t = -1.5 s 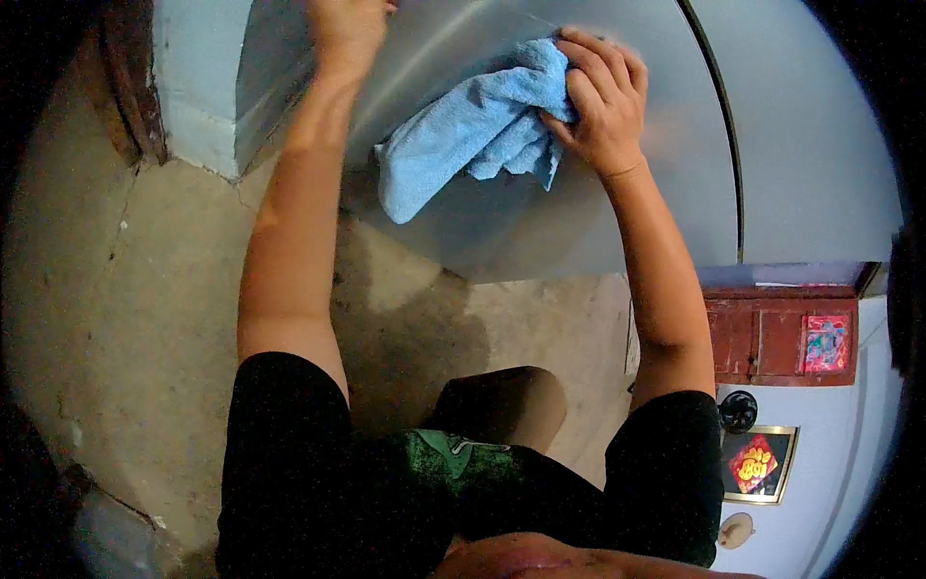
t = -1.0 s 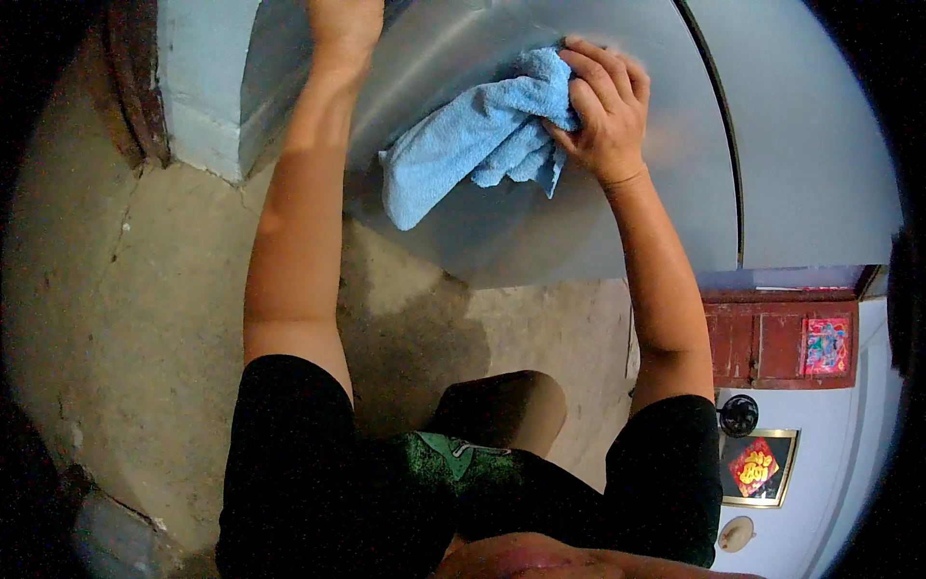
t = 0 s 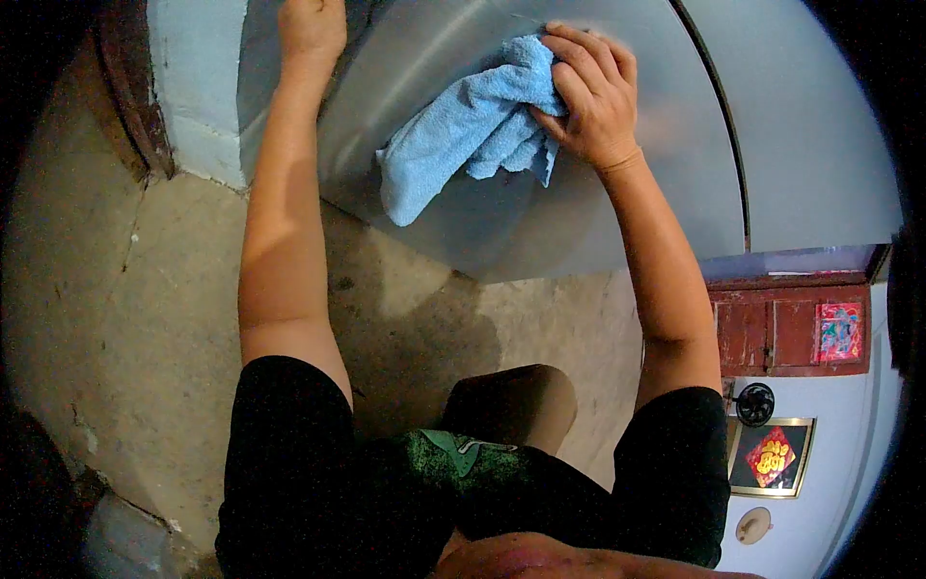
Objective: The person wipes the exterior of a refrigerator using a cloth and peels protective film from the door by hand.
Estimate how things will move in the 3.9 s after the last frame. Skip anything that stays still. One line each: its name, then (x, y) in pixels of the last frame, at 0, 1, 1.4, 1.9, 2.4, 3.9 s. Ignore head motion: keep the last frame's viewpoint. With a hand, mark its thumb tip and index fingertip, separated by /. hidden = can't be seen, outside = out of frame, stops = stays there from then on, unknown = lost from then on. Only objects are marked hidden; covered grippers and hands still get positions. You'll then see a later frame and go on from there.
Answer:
light blue cloth: (473, 124) (472, 123) (471, 123) (472, 121) (480, 121) (502, 127)
left hand: outside outside outside outside outside (531, 36)/outside

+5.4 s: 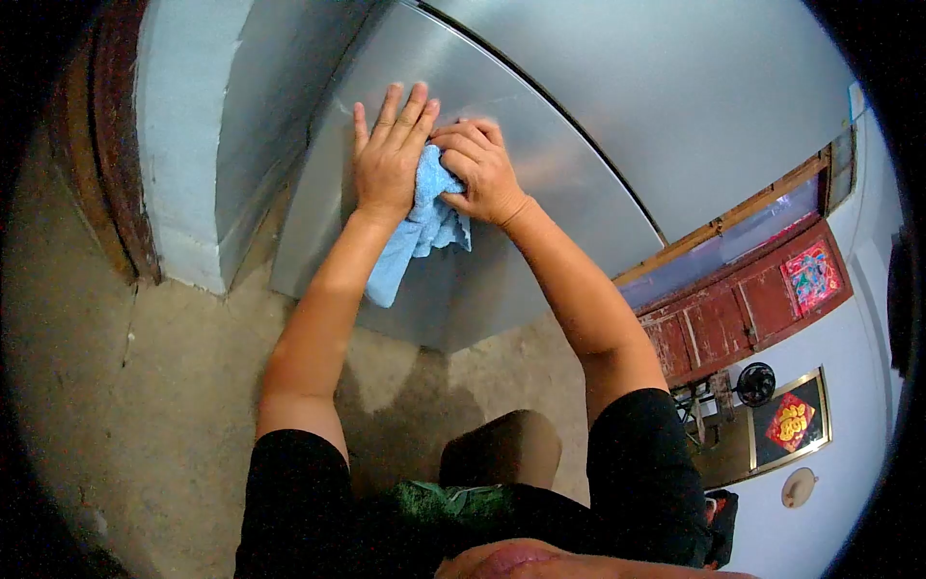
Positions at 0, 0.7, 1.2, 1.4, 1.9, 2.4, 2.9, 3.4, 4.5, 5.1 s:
light blue cloth: (424, 217) (455, 222) (460, 237) (457, 240) (453, 244) (445, 244) (447, 243) (445, 244) (418, 222) (418, 222)
left hand: (420, 136)/(437, 99) (441, 153)/(455, 113) (453, 189)/(470, 157) (450, 185)/(463, 148) (443, 199)/(455, 165) (439, 194)/(457, 162) (367, 119)/(359, 105) (368, 110)/(366, 111) (367, 121)/(363, 115) (369, 109)/(363, 109)
right hand: (439, 189)/(450, 165) (493, 184)/(488, 154) (496, 201)/(503, 178) (498, 209)/(505, 184) (491, 207)/(500, 183) (488, 208)/(499, 182) (489, 205)/(501, 182) (487, 208)/(497, 179) (458, 188)/(455, 157) (458, 188)/(455, 156)

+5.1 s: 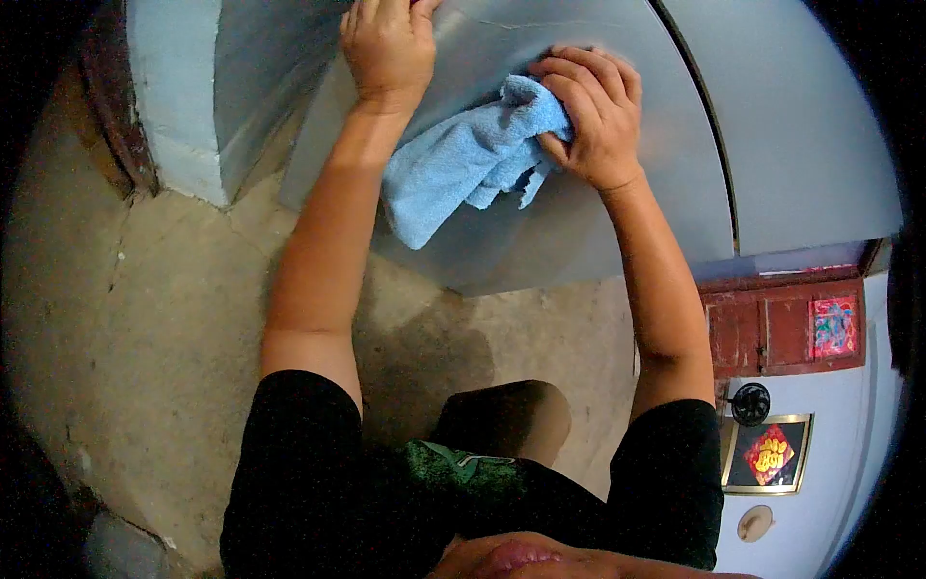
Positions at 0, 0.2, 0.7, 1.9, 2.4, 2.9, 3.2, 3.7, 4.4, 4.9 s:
light blue cloth: (472, 153) (472, 153) (466, 157) (466, 157) (463, 156) (460, 155) (459, 154) (460, 155) (450, 155) (450, 156)
left hand: outside outside outside outside (387, 3)/outside outside outside outside outside outside

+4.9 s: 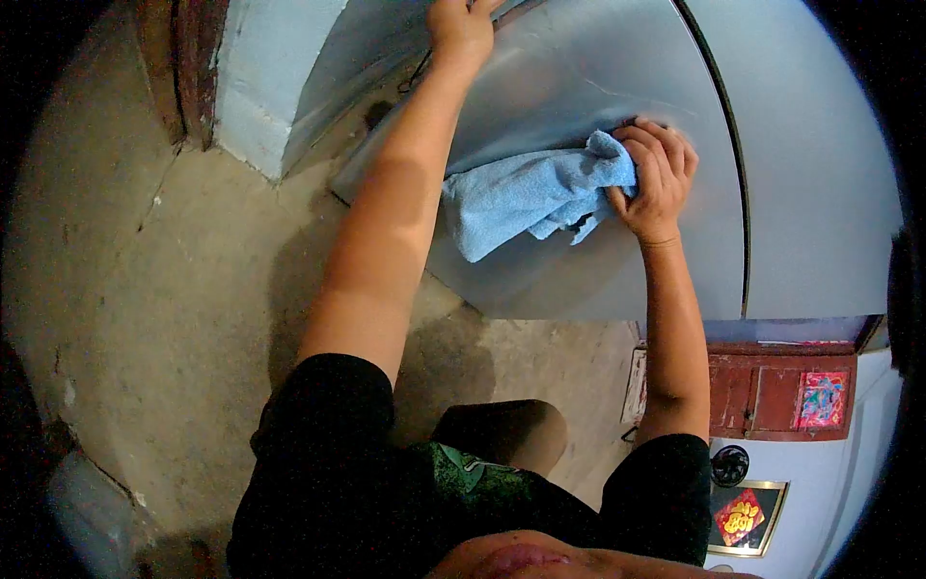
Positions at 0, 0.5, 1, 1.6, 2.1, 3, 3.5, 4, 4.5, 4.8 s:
left hand: outside/(486, 1) outside/(458, 4) outside/(455, 10) (409, 2)/(417, 26) (415, 20)/(421, 19) (400, 37)/(413, 23) (485, 9)/(486, 14) (488, 2)/(485, 8) outside/(396, 16) (426, 8)/(433, 4)

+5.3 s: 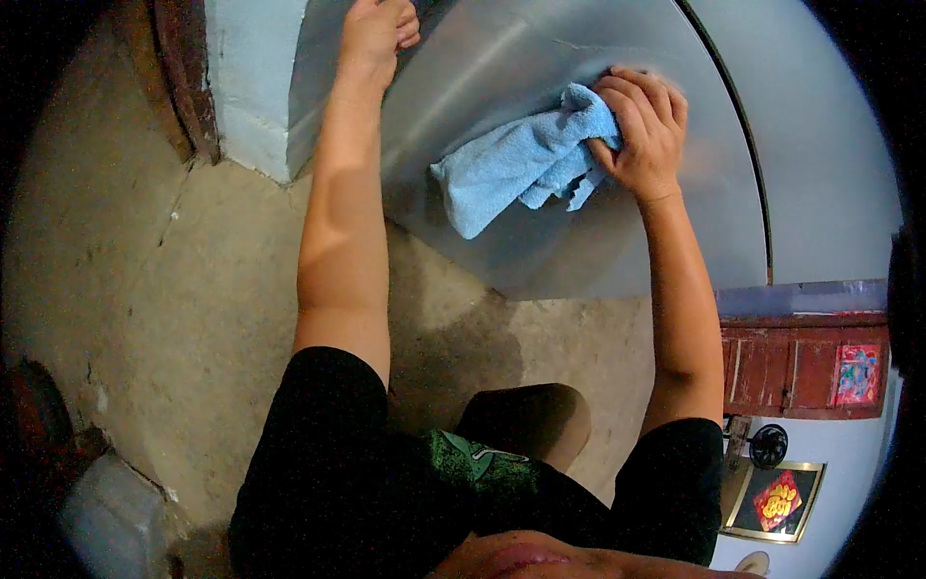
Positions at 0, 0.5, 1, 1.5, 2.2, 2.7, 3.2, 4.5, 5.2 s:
light blue cloth: (524, 156) (528, 156) (545, 160) (566, 162) (578, 168) (578, 169) (564, 169) (391, 81) (575, 124)
left hand: (403, 3)/outside (498, 42)/(506, 3) (515, 48)/(520, 16) (571, 60)/(575, 50) (569, 41)/(564, 34) (557, 38)/(551, 25) (585, 74)/(588, 51) (440, 73)/(390, 57) (603, 160)/(629, 134)
right hand: (588, 126)/(599, 89) (588, 127)/(599, 90) (595, 126)/(604, 92) (600, 129)/(615, 99) (602, 136)/(623, 107) (605, 133)/(626, 110) (600, 130)/(617, 101) (414, 65)/(398, 45) (615, 195)/(640, 165)

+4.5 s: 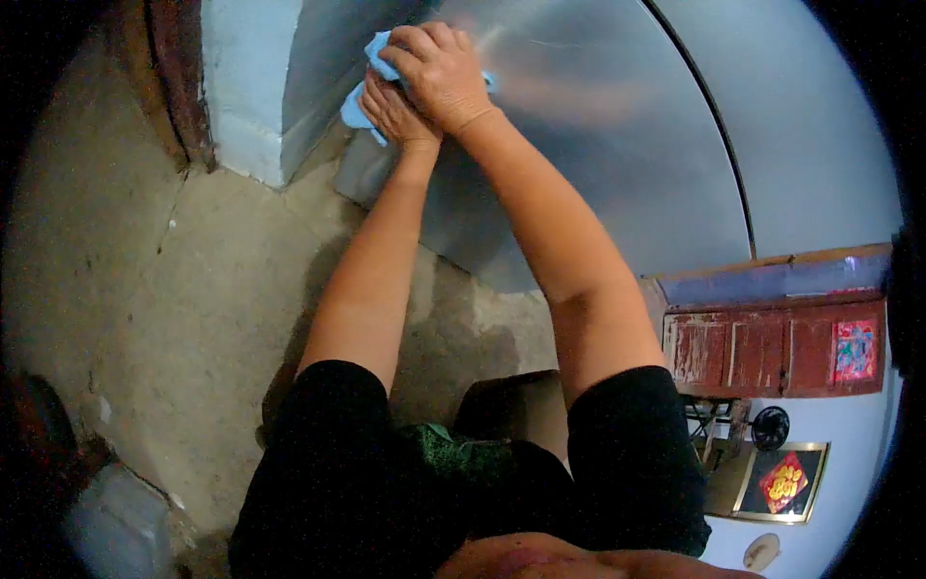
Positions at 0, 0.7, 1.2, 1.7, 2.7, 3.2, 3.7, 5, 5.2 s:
light blue cloth: (379, 84) (551, 114) (565, 227) (566, 249) (695, 302) hidden hidden hidden hidden
left hand: (424, 75)/(376, 62) (581, 147)/(603, 121) (574, 254)/(598, 246) (583, 266)/(606, 260) (628, 269)/(617, 248) unknown
right hand: (399, 68)/(384, 50) (593, 179)/(614, 148) (592, 269)/(603, 255) (604, 283)/(582, 271) (736, 324)/(721, 297) unknown

